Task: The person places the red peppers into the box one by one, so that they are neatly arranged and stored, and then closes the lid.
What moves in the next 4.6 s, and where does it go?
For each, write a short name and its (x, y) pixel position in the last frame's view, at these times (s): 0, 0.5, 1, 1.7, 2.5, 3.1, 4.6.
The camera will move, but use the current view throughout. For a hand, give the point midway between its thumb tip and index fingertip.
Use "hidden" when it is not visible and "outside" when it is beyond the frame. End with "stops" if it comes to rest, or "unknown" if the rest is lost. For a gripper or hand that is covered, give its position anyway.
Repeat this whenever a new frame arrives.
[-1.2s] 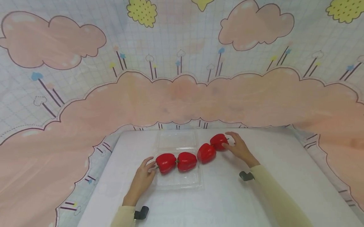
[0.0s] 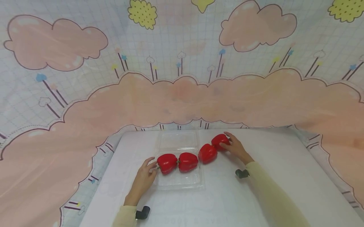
red bell pepper: (221, 143) (221, 142) (225, 140) (223, 139) (219, 139) (215, 142) (193, 158)
right hand: (219, 138) (219, 138) (224, 136) (224, 135) (219, 136) (215, 139) (192, 155)

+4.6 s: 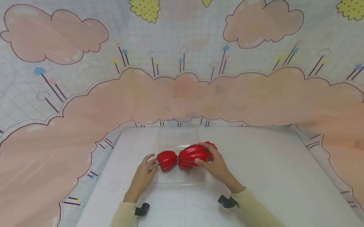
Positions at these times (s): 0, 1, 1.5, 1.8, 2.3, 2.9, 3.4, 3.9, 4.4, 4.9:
red bell pepper: (195, 155) (186, 162) (181, 165) (178, 167) (174, 169) (171, 171) (170, 172) (169, 174) stops
right hand: (193, 152) (184, 159) (179, 162) (176, 164) (173, 167) (171, 168) (168, 170) stops

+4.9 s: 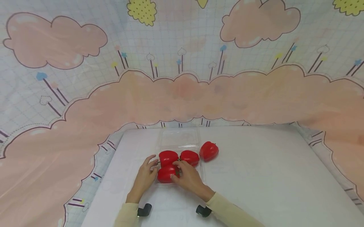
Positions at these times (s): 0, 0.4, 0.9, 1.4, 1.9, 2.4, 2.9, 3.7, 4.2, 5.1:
right hand: (169, 172) (173, 166) (178, 161) (185, 157) (194, 153) (202, 151) (208, 149) (212, 145) (208, 144) (209, 146)

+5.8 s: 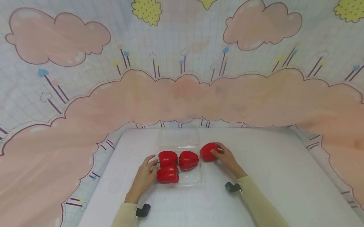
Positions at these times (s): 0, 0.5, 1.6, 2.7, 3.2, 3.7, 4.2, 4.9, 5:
red bell pepper: (209, 152) (210, 152) (215, 151) (212, 150) (209, 151) (206, 153) (203, 156) (197, 162) (196, 163)
right hand: (209, 147) (208, 147) (215, 145) (211, 145) (209, 147) (206, 149) (203, 153) (197, 158) (196, 159)

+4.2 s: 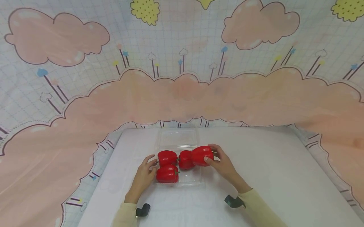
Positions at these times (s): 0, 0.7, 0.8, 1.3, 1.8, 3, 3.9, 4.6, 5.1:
red bell pepper: (202, 156) (196, 161) (195, 162) (191, 165) (189, 168) (188, 170) stops
right hand: (202, 152) (196, 158) (196, 158) (191, 162) (188, 163) (187, 168) (186, 170) (189, 164) (193, 159)

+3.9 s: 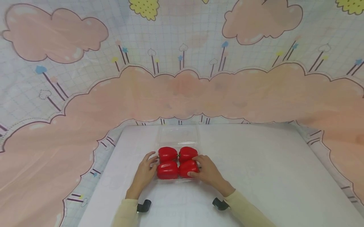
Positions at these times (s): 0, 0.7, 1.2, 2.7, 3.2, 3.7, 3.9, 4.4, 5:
right hand: (187, 167) (190, 162) (193, 156) (204, 138) (200, 135) (197, 132) stops

